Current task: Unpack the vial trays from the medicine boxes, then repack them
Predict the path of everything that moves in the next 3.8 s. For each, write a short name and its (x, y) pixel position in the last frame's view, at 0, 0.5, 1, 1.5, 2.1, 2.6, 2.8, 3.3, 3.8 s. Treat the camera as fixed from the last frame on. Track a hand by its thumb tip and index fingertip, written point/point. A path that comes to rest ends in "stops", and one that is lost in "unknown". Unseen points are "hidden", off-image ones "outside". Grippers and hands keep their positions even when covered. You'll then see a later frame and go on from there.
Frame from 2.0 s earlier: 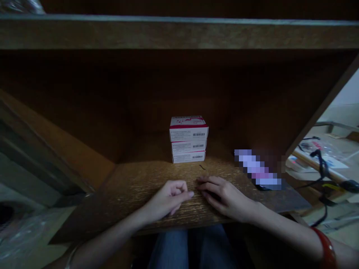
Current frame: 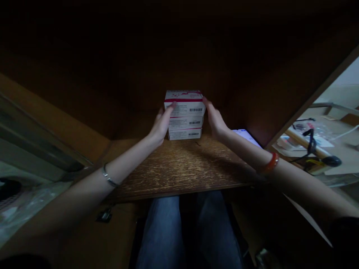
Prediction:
white and pink medicine box: (185, 104) (189, 89) (184, 137) (180, 136) (176, 127) (165, 128) (152, 128) (108, 148) (116, 152)
tray of brown vials: hidden hidden hidden hidden hidden (198, 152) (193, 150) (188, 148) (189, 148)
left hand: (175, 103)/(176, 103) (168, 97)/(171, 93) (177, 144)/(173, 138) (168, 142)/(169, 143) (168, 126)/(153, 111) (152, 123)/(144, 111) (136, 124)/(137, 122) (99, 147)/(97, 155) (116, 158)/(82, 138)
right hand: (205, 97)/(198, 100) (211, 105)/(201, 100) (205, 140)/(201, 138) (209, 141)/(201, 135) (208, 141)/(195, 143) (199, 148)/(191, 144) (198, 149)/(190, 144) (200, 145)/(195, 144) (200, 146)/(195, 145)

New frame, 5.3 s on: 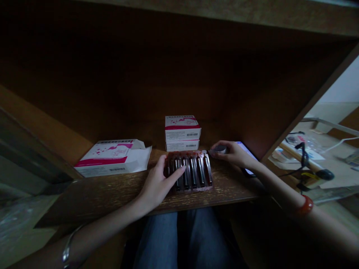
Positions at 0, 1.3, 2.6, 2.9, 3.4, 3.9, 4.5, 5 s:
white and pink medicine box: (182, 128) (183, 128) (177, 124) (170, 124) (156, 118) (148, 113) (130, 124) (119, 140)
tray of brown vials: hidden hidden hidden hidden hidden (194, 147) (189, 137) (190, 135)
small translucent plastic cup: (218, 151) (224, 160) stops
small translucent plastic cup: hidden hidden hidden hidden hidden (199, 136) (203, 132) (206, 130)
right hand: (213, 155)/(212, 152) (199, 125)/(191, 128) (205, 125)/(189, 124) (201, 127)/(188, 126) (195, 136)/(190, 138) (190, 137)/(185, 133) (195, 130)/(189, 129) (197, 129)/(193, 127)

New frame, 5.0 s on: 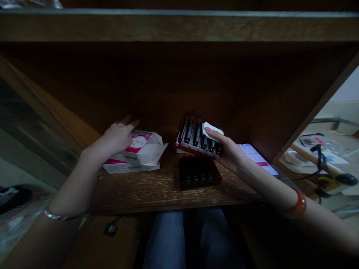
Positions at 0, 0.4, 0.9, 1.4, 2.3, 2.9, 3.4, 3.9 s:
white and pink medicine box: (137, 141) (130, 151) (122, 148) stops
tray of brown vials: (199, 136) (199, 136) (201, 146) (202, 158) (199, 158) (200, 160) stops
small translucent plastic cup: (213, 132) (213, 130) (210, 138) (217, 138) (229, 139) (231, 153) (231, 157) (231, 157)
right hand: (205, 131)/(201, 129) (206, 129)/(203, 130) (201, 136)/(199, 139) unknown

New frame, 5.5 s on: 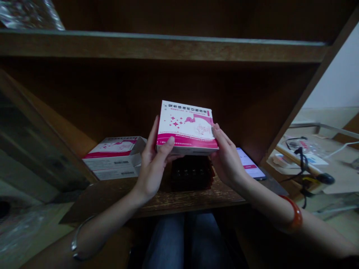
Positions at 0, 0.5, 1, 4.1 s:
white and pink medicine box: (187, 128) (175, 126) (174, 129) (112, 139)
left hand: (171, 136)/(164, 120) (159, 123)/(160, 116) (158, 122)/(155, 110) (171, 130)/(170, 133)
right hand: (212, 129)/(206, 122) (203, 133)/(192, 128) (199, 141)/(196, 126) (202, 136)/(201, 137)

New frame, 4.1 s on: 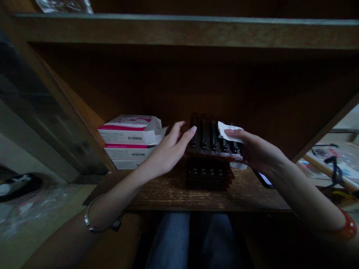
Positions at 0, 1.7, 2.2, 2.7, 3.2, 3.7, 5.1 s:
tray of brown vials: (214, 139) (214, 155) stops
small translucent plastic cup: (230, 132) (240, 149) (240, 153) stops
left hand: (191, 124)/(188, 127) (209, 152)/(197, 155) unknown
right hand: (224, 133)/(221, 135) (235, 153)/(233, 147) (239, 156)/(235, 155) (245, 150)/(246, 150) (232, 159)/(239, 174) (224, 169)/(227, 179) (248, 164)/(244, 152)

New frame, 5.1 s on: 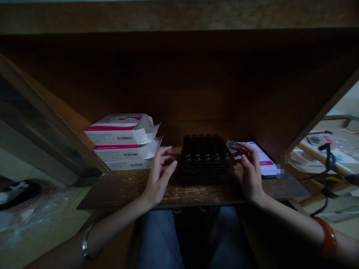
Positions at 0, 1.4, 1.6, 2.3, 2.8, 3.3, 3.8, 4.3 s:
tray of brown vials: (206, 150) (206, 149) (204, 149) (208, 147) (204, 127) (199, 132) (198, 134) (192, 131)
left hand: (174, 162)/(172, 149) (195, 172)/(185, 138) (194, 166)/(185, 136) (200, 161)/(194, 125) (187, 132)/(175, 123) (200, 150)/(190, 128) (197, 151)/(188, 123) (186, 145)/(181, 121)
right hand: (242, 157)/(238, 145) (221, 169)/(234, 141) (221, 165)/(227, 151) (222, 138)/(218, 142) (214, 129)/(209, 117) (215, 150)/(210, 127) (213, 146)/(211, 121) (236, 120)/(215, 122)

